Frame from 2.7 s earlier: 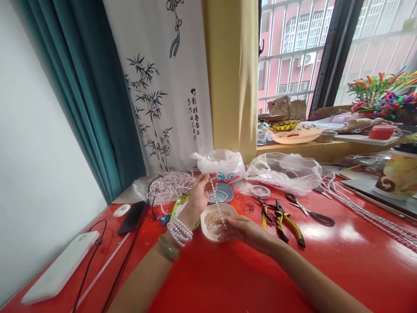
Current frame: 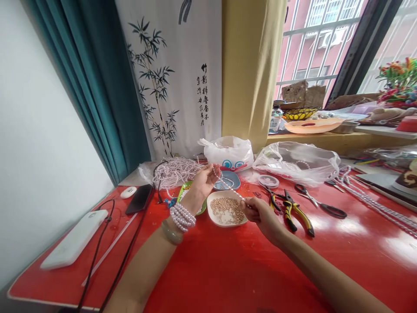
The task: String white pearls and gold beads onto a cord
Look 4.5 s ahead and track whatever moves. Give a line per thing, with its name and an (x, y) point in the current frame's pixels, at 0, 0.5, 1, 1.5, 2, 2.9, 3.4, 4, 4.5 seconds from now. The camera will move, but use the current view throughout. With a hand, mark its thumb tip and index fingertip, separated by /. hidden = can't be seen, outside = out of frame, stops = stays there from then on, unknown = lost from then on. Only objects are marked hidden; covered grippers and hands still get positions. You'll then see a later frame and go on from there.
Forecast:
pearl and gold bead strand: (231, 189) (231, 188) (233, 190) (235, 191) (236, 193) (240, 192) (242, 193) (243, 196) (245, 199)
left hand: (214, 165)/(215, 164) (216, 167)/(216, 166) (218, 168)/(218, 167) (220, 169)/(221, 169) (223, 171)/(224, 171) (228, 172)/(228, 172) (231, 175)/(231, 175) (234, 177)/(235, 177) (233, 179)/(233, 179)

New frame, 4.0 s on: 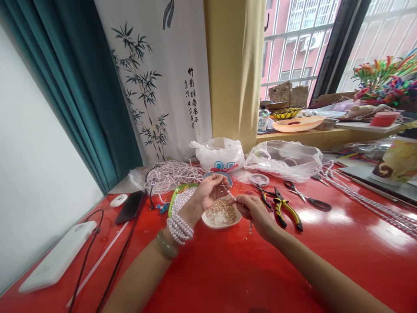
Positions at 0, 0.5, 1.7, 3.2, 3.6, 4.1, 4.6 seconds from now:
pearl and gold bead strand: (233, 197) (235, 199) (237, 205) (254, 225) (255, 227) (251, 225) (247, 227)
left hand: (223, 178)/(224, 178) (222, 180)/(223, 180) (228, 184)/(229, 185) (233, 185)/(232, 189) (235, 185)/(233, 191) (236, 189)/(234, 192) (239, 192)/(240, 196)
right hand: (237, 197)/(230, 206) (238, 203)/(235, 209) (235, 203)/(237, 211) (234, 195)/(235, 212) (233, 199)/(235, 213) (232, 195)/(238, 214) (240, 190)/(235, 191)

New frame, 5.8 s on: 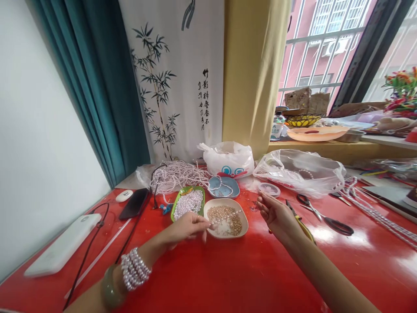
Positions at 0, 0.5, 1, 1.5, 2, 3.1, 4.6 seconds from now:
pearl and gold bead strand: (227, 219) (223, 226) (221, 232) (224, 233) (231, 251) (229, 258) (227, 266)
left hand: (212, 224)/(215, 233) (208, 238)/(205, 248) (201, 243)/(198, 244) (198, 256)/(195, 258) (186, 248)/(187, 248) (187, 198)/(188, 198) (188, 196)/(189, 196)
right hand: (262, 195)/(261, 192) (258, 198)/(257, 195) (252, 199)/(251, 203) (257, 196)/(254, 197) (256, 196)/(254, 196) (244, 202)/(243, 208) (240, 204)/(238, 209)

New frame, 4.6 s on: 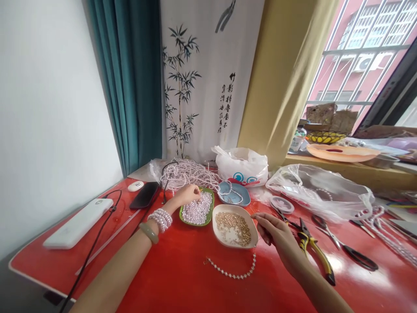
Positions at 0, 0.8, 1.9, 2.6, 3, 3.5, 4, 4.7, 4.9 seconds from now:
pearl and gold bead strand: (237, 277) (241, 279) (240, 278) (242, 280) (237, 269) (224, 256) (229, 264) (247, 247) (249, 223)
left hand: (199, 197)/(199, 197) (208, 193)/(209, 195) (220, 217)/(224, 218) (260, 244)/(261, 241) (258, 238)/(256, 239) (253, 235)/(254, 238) (253, 238)/(253, 240) (255, 214)/(250, 217) (250, 193)/(247, 196)
right hand: (257, 216)/(252, 219) (261, 215)/(257, 220) (261, 214)/(257, 219) (265, 215)/(258, 215) (272, 211)/(267, 212) (272, 210)/(267, 206) (272, 210)/(270, 207) (258, 216)/(250, 211) (252, 220)/(241, 220)

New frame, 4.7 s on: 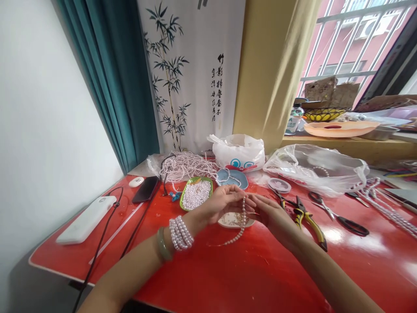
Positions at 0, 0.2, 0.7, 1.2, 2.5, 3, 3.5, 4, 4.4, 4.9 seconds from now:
pearl and gold bead strand: (242, 226) (243, 204) (237, 190) (228, 185) (235, 190) (236, 193) (236, 196) stops
left hand: (248, 195)/(244, 198) (243, 176)/(240, 179) (225, 159)/(225, 159) (215, 154)/(214, 151) (217, 157)/(216, 159) (219, 161)/(215, 162) (221, 163)/(219, 163) (224, 165)/(221, 165) (226, 168)/(222, 168) (228, 170)/(224, 170)
right hand: (252, 197)/(244, 194) (247, 201)/(236, 202) (248, 202)/(239, 206) (246, 205)/(239, 209) (248, 216)/(251, 221) (250, 210)/(253, 221) (251, 211)/(258, 225) (250, 210)/(252, 222) (249, 209)/(254, 219) (248, 208)/(246, 215)

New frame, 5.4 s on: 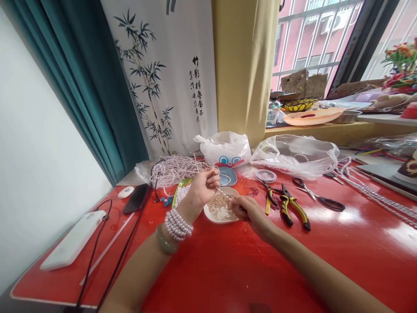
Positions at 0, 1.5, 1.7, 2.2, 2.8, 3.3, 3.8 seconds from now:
pearl and gold bead strand: (225, 195) (231, 198) (229, 198) (232, 201) (233, 202) (235, 203) (239, 206)
left hand: (215, 170)/(212, 170) (223, 177)/(220, 177) (222, 176)/(219, 176) (225, 178)/(222, 178) (228, 179)/(228, 181) (228, 180)/(228, 181) (231, 181)/(230, 182)

